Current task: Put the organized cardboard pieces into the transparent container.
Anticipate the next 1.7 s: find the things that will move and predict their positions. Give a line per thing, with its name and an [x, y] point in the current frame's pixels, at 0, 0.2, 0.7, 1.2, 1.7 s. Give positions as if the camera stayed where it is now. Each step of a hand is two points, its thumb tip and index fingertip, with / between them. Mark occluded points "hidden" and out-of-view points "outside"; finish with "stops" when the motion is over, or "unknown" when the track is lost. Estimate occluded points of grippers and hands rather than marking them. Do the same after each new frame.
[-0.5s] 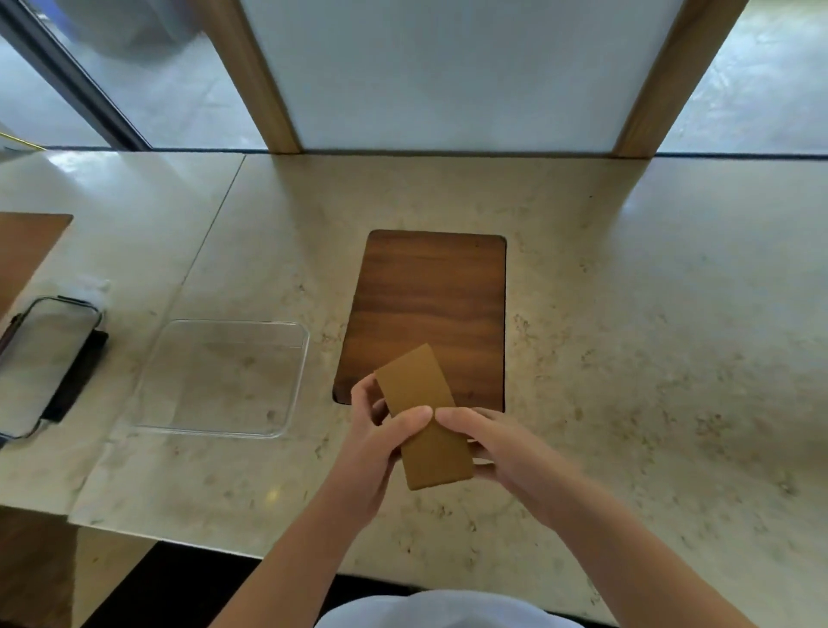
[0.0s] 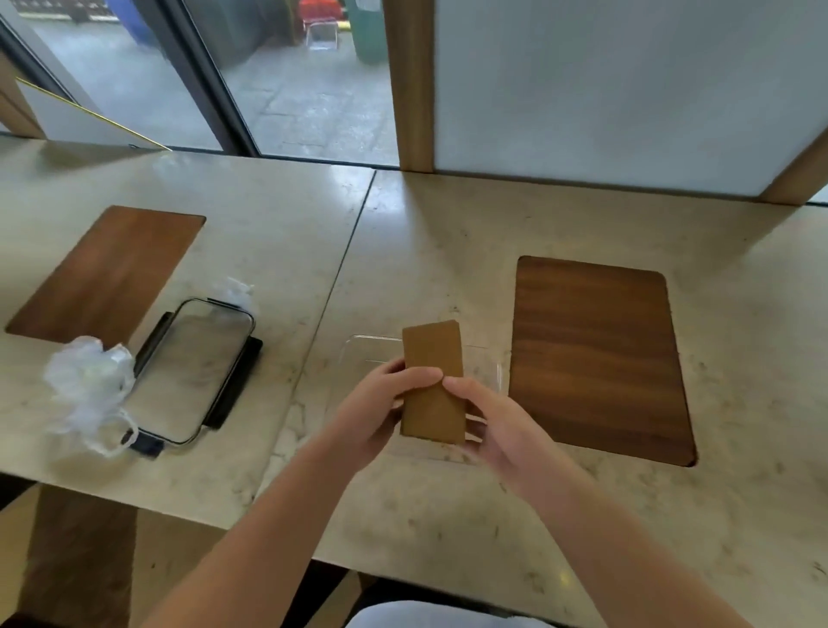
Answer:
stack of brown cardboard pieces: [433, 382] [389, 377] [373, 380] [372, 389] [371, 389]
left hand: [444, 377]/[441, 366] [399, 366]/[402, 369] [377, 364]/[378, 376] [374, 355]/[362, 352] [370, 349]/[355, 349]
right hand: [438, 385]/[443, 385] [390, 374]/[398, 383] [365, 368]/[365, 381] [357, 369]/[374, 374] [357, 372]/[379, 378]

